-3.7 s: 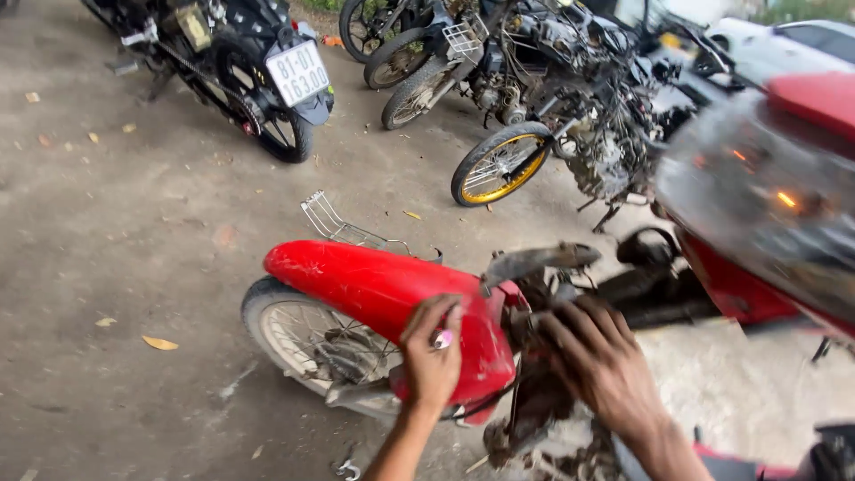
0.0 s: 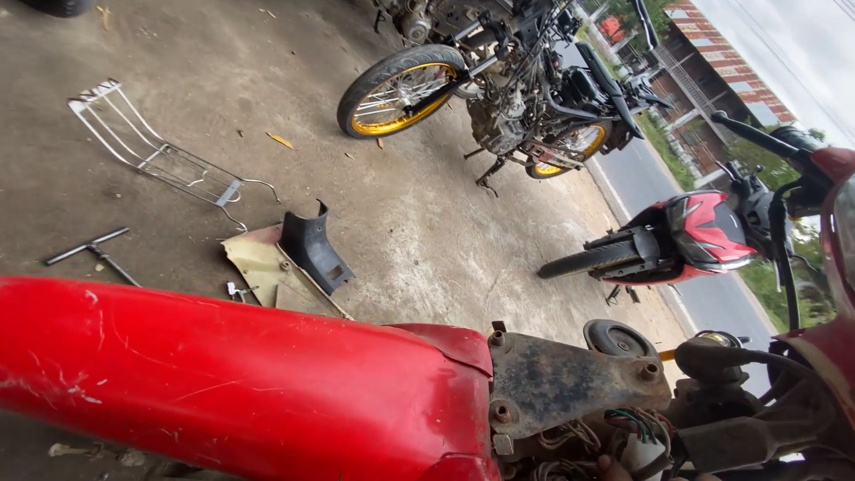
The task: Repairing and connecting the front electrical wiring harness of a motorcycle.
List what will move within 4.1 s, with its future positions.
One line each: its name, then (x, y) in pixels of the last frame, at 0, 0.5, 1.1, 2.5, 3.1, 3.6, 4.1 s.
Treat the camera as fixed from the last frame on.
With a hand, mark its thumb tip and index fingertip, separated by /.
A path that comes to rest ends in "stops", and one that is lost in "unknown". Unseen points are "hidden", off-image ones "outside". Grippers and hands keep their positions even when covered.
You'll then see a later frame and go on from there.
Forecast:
wiring harness with plastic connectors: (639, 444) (625, 444) (608, 477) outside outside outside outside
right hand: (598, 451)/(574, 427) (630, 475)/(594, 447) outside/(616, 477) outside outside outside outside

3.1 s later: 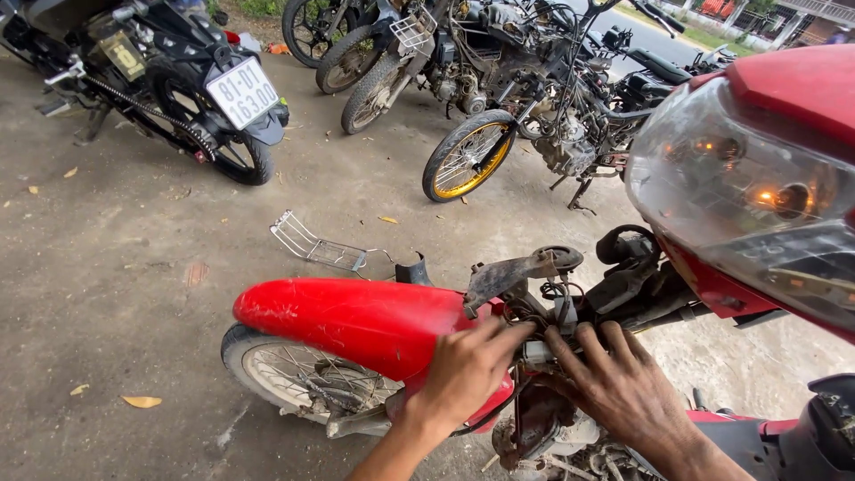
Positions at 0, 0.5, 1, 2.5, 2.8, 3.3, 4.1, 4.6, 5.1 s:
left hand: (517, 347)/(533, 324) (530, 319)/(525, 329) (551, 343)/(533, 332) (546, 320)/(533, 327) (547, 332)/(517, 336) (521, 363)/(503, 359) (542, 353)/(537, 260) (534, 351)/(534, 260) (539, 356)/(535, 263)
right hand: (546, 375)/(550, 323) (520, 384)/(548, 328) (523, 379)/(547, 316) (540, 379)/(570, 337) (547, 387)/(573, 338) (549, 364)/(571, 334) (568, 386)/(587, 310) (564, 353)/(564, 339) (556, 341)/(560, 327)

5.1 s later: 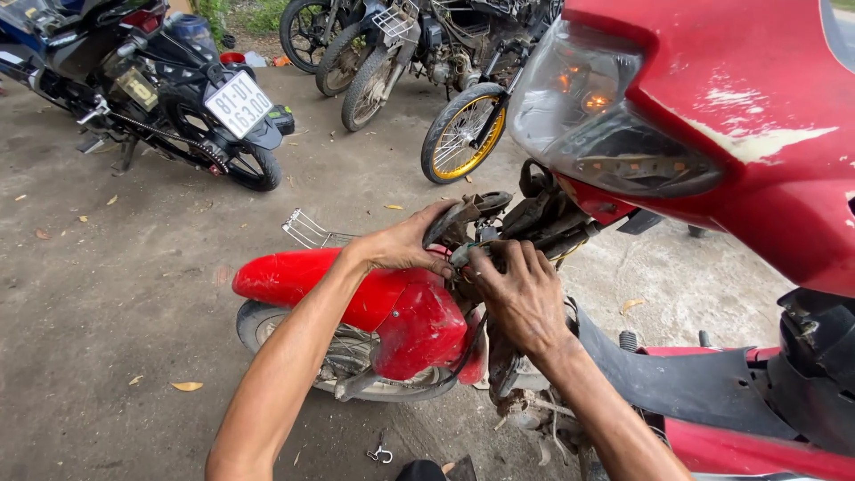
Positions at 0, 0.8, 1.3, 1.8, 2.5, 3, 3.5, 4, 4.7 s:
wiring harness with plastic connectors: (468, 254) (464, 255) (473, 253) (486, 257) (489, 257) (490, 256) (494, 254) (498, 255) (504, 256)
left hand: (464, 285)/(467, 208) (474, 284)/(457, 206) (480, 279)/(449, 207) (483, 284)/(452, 205) (493, 285)/(456, 201) (494, 282)/(456, 196) (492, 275)/(458, 200) (496, 268)/(457, 200) (496, 245)/(467, 200)
right hand: (475, 270)/(475, 256) (475, 256)/(476, 250) (483, 255)/(474, 256) (484, 296)/(503, 286) (517, 289)/(571, 254) (483, 300)/(558, 255) (491, 288)/(556, 257) (490, 285)/(554, 257) (494, 286)/(565, 255)

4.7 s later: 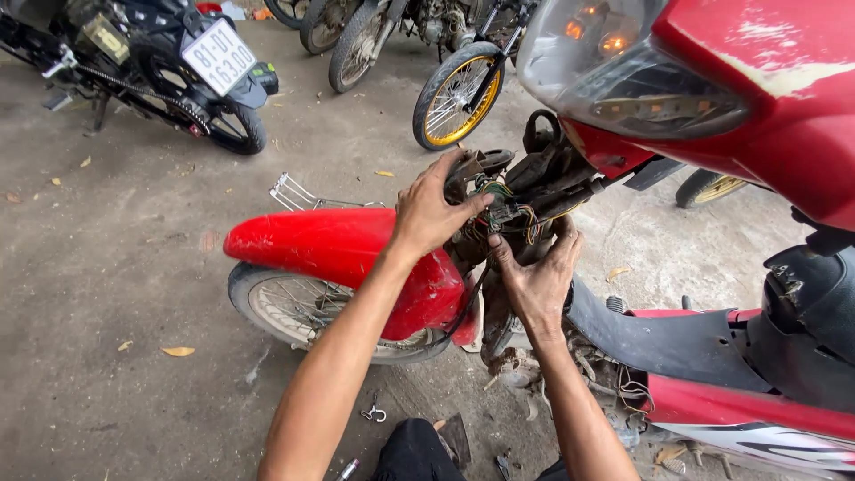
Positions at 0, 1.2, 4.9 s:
left hand: (492, 198)/(462, 153) (482, 211)/(474, 162) outside
right hand: (489, 240)/(560, 210) (473, 245)/(552, 213) outside

